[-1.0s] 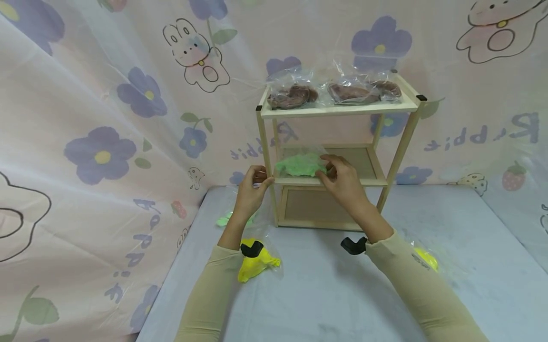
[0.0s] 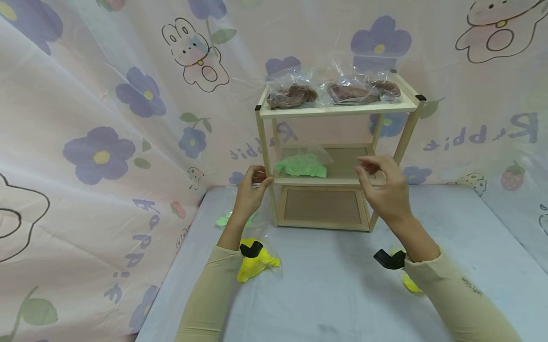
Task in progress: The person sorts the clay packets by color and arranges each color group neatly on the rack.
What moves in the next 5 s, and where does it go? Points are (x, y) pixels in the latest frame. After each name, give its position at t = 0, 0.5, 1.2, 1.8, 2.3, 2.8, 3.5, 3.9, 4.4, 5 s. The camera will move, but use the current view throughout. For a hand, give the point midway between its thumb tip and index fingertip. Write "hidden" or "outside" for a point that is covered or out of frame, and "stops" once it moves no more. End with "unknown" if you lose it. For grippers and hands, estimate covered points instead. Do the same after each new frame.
green clay packet: (228, 219) (228, 219) (228, 219) (228, 219) (228, 219) (228, 219) (239, 214) (239, 214) (239, 217) (240, 205)
left hand: (272, 174) (272, 174) (272, 174) (268, 180) (240, 196) (225, 211) (226, 222) (225, 224) (223, 221) (219, 205)
right hand: (362, 164) (405, 154) (409, 143) (403, 143) stops

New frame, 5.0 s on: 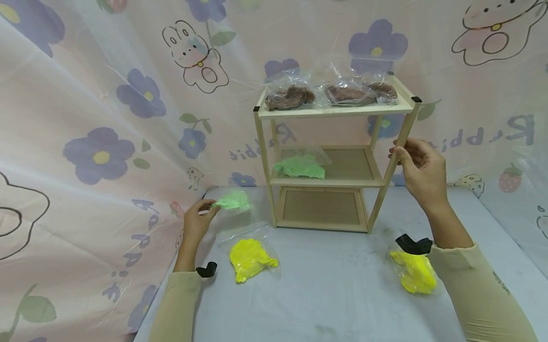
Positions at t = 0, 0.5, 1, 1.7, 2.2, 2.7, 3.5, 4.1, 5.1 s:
green clay packet: (233, 200) (231, 191) (230, 185) (232, 187) (260, 193) (294, 192) (327, 182) (332, 163) (344, 162)
left hand: (219, 205) (212, 199) (210, 196) (207, 197) (234, 201) (268, 194) (302, 182) (314, 163) (333, 163)

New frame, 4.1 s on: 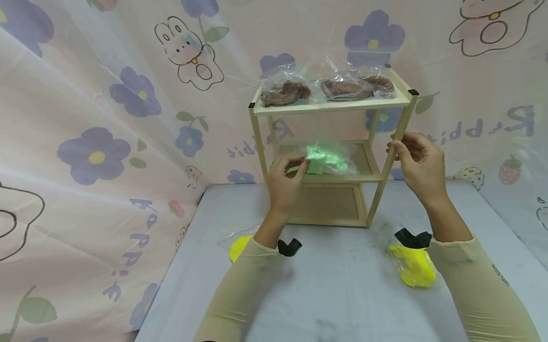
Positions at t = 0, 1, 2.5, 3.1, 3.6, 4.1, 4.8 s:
green clay packet: (328, 160) (341, 157) stops
left hand: (310, 159) (331, 159) (324, 166) (301, 183) (280, 196) (261, 210) (251, 241)

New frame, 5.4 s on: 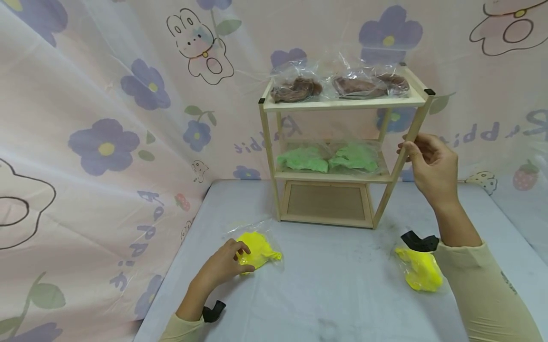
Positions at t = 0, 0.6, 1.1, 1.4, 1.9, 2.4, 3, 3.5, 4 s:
yellow clay packet: (256, 250) (253, 247) (251, 243) (251, 243) (251, 242) (253, 243) (274, 250) (307, 232) (325, 223)
left hand: (254, 266) (244, 258) (241, 255) (240, 255) (241, 253) (241, 251) (260, 254) (291, 240) (310, 229)

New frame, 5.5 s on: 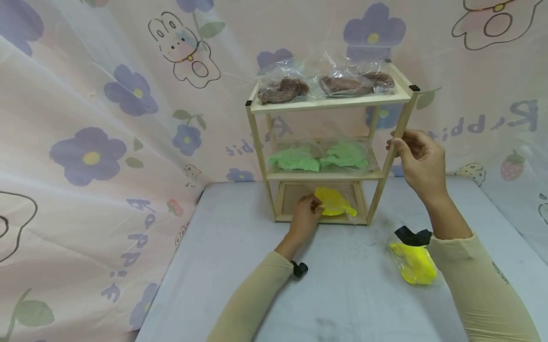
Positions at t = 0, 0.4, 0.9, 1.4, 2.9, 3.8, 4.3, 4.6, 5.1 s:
left hand: (326, 208) (329, 208) (330, 209) (326, 208) (271, 168) (267, 155) stops
right hand: (397, 136) (398, 136) (397, 135) (397, 136) (398, 136) (398, 136) (398, 150) (403, 177) (411, 218)

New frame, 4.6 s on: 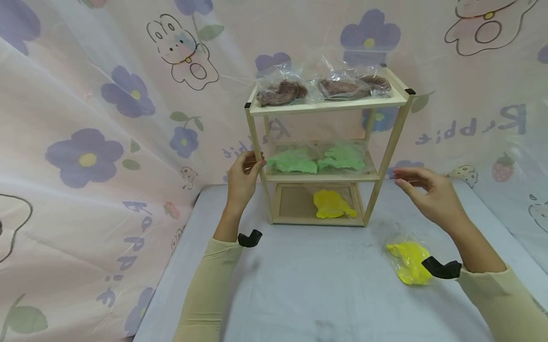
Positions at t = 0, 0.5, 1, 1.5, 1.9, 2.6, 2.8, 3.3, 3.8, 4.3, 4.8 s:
yellow clay packet: (411, 262) (411, 262) (411, 262) (411, 262) (407, 255) (404, 249) (403, 252) (403, 261) (394, 273) (369, 269) (346, 253)
right hand: (399, 178) (407, 219) (419, 259) (421, 282) (414, 274) (421, 268) (422, 270) (423, 276) (414, 285) (388, 278) (366, 262)

